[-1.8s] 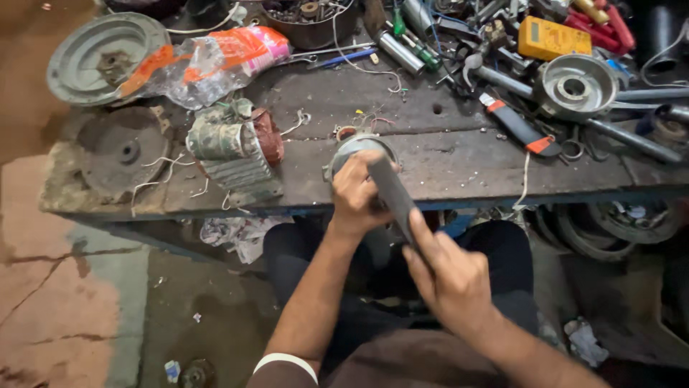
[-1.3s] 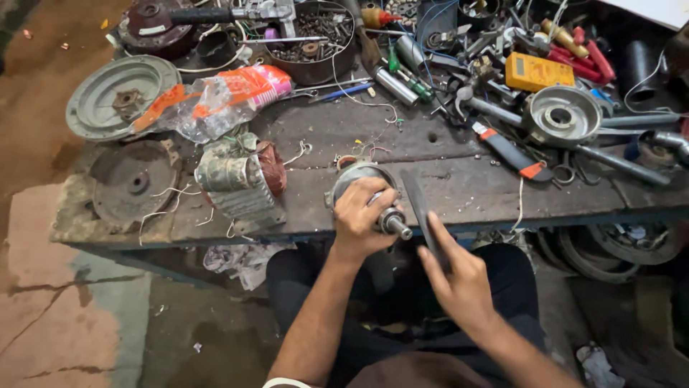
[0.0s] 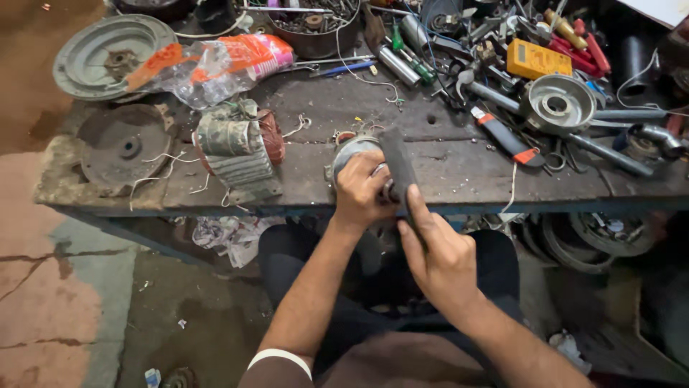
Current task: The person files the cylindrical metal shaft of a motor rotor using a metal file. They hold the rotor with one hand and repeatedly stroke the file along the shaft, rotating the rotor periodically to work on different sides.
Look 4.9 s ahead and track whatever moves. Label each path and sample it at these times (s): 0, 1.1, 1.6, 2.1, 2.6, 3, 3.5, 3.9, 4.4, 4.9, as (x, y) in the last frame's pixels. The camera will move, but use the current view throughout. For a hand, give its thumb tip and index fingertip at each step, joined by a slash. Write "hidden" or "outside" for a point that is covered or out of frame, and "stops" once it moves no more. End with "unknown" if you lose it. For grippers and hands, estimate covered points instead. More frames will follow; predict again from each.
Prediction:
flat metal file: (406, 185) (416, 217) (415, 206) (416, 227) (403, 218) (392, 221) (399, 200) (450, 241) (450, 214) (424, 189)
motor rotor with shaft and end cover: (366, 175) (365, 178) (363, 175) (366, 176) (365, 178) (358, 175) (363, 175) (380, 183) (384, 182) (368, 169)
left hand: (406, 190)/(394, 164) (396, 192)/(388, 166) (393, 189)/(384, 166) (393, 186)/(387, 165) (394, 194)/(382, 170) (383, 175)/(375, 165) (394, 190)/(383, 171) (414, 191)/(405, 170) (419, 192)/(415, 175) (399, 178)/(395, 155)
right hand: (405, 227)/(415, 188) (415, 246)/(421, 208) (414, 242)/(421, 205) (423, 257)/(412, 216) (414, 253)/(405, 215) (405, 248)/(397, 213) (412, 242)/(408, 209) (447, 264)/(454, 230) (447, 241)/(461, 212) (431, 234)/(437, 198)

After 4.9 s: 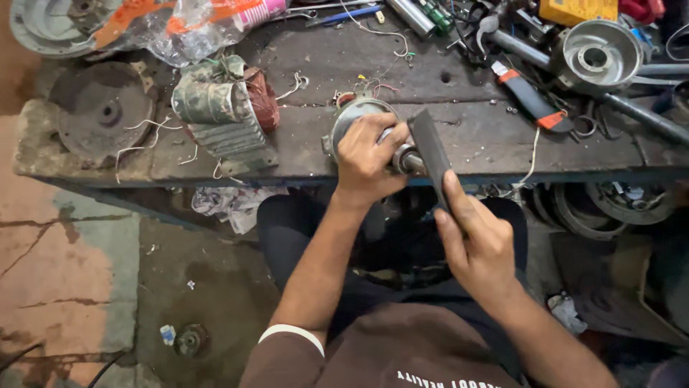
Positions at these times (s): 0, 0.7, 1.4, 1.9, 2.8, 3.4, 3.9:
flat metal file: (438, 167) (434, 153) (488, 162) (432, 149) (443, 153) (446, 174) (440, 162)
motor rotor with shaft and end cover: (375, 143) (372, 128) (363, 129) (371, 131) (372, 136) (367, 133) (365, 135)
left hand: (409, 153)/(405, 128) (408, 143)/(401, 116) (394, 138)/(387, 111) (407, 145)/(398, 120) (412, 138)/(402, 118) stops
right hand: (443, 216)/(453, 178) (436, 200)/(443, 155) (481, 205)/(498, 166) (439, 202)/(446, 160) (446, 197)/(453, 156) (445, 208)/(450, 166) (445, 205)/(448, 161)

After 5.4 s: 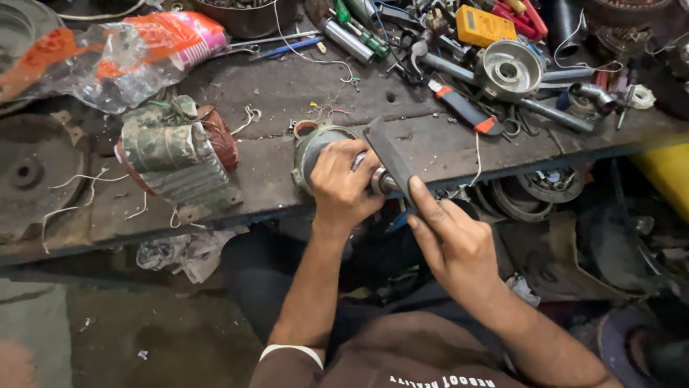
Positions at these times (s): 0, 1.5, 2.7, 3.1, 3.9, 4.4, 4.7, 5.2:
flat metal file: (399, 172) (414, 203) (418, 209) (448, 233) (418, 247) (447, 241) (461, 237) (443, 161)
motor rotor with shaft and end cover: (342, 167) (341, 169) (336, 170) (341, 174) (348, 165) (373, 148) stops
left hand: (383, 177)/(377, 155) (380, 179)/(374, 155) (376, 176)/(369, 155) (378, 179)/(369, 159) (392, 177)/(383, 151) (422, 167)/(409, 140) (410, 172)/(406, 150) (410, 169)/(404, 151)
right hand: (416, 223)/(418, 183) (413, 242)/(422, 205) (415, 238)/(421, 200) (447, 266)/(455, 235) (423, 275)/(426, 246) (443, 274)/(453, 245) (452, 264)/(468, 236) (441, 199)/(455, 167)

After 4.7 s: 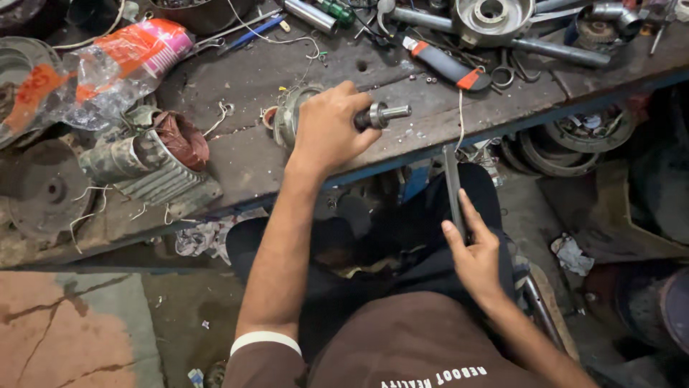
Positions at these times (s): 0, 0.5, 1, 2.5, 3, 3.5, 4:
flat metal file: (454, 192) (414, 112) (418, 103) (417, 131) (418, 138) (425, 149) (418, 147)
right hand: (445, 222)/(462, 191) (418, 154)/(428, 116) (420, 146)/(429, 111) (416, 159)/(424, 126) (415, 162)/(423, 128) (421, 172)/(434, 145) (418, 182)/(427, 151)

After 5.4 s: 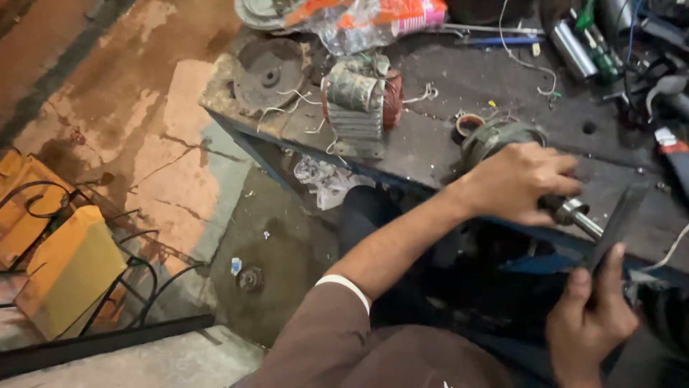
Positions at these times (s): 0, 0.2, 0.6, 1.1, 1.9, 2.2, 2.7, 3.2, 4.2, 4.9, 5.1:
flat metal file: (611, 237) (618, 260) (606, 270) (597, 274) (598, 265) (610, 253) (621, 257) (617, 236) (612, 261) (610, 253) (618, 242)
motor rotor with shaft and end cover: (522, 176) (537, 186) (536, 186) (540, 189) (546, 181) stops
left hand: (560, 220)/(575, 195) (562, 224)/(579, 197) (569, 226)/(585, 203) (570, 228)/(593, 204) (576, 223)/(596, 201) (573, 225)/(590, 202) (579, 221)/(597, 197) (575, 223)/(592, 203) (578, 225)/(588, 204) (575, 225)/(598, 199) (575, 226)/(591, 199)
right hand: (581, 276)/(615, 255) (585, 282)/(620, 263) (585, 295)/(623, 270) (582, 304)/(597, 263) (580, 293)/(618, 268) (583, 283)/(629, 261) (596, 278)/(645, 256) (584, 274)/(630, 249) (582, 293)/(623, 275) (588, 279)/(633, 257) (587, 276)/(632, 255)

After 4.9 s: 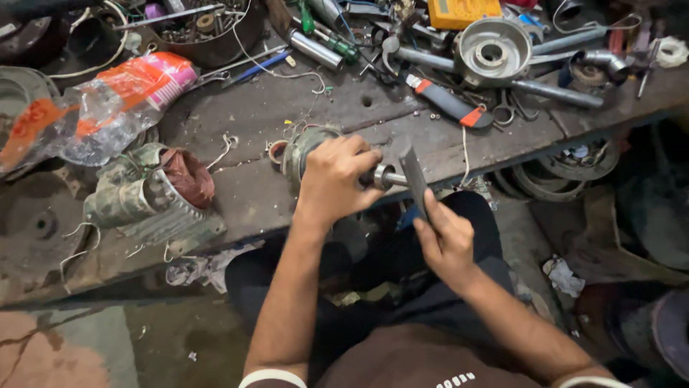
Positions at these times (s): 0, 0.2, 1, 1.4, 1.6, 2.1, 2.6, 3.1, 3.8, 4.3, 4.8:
flat metal file: (417, 188) (418, 175) (418, 175) (413, 176) (412, 174) (433, 178) (417, 178) (416, 187) (469, 170) (427, 178) (416, 178)
right hand: (419, 213)/(428, 183) (418, 211)/(429, 180) (421, 215)/(431, 181) (415, 211)/(424, 177) (415, 210)/(424, 175) (424, 211)/(441, 179) (414, 210)/(426, 176) (412, 215)/(424, 182) (488, 188)/(458, 169) (433, 219)/(435, 179) (417, 218)/(427, 177)

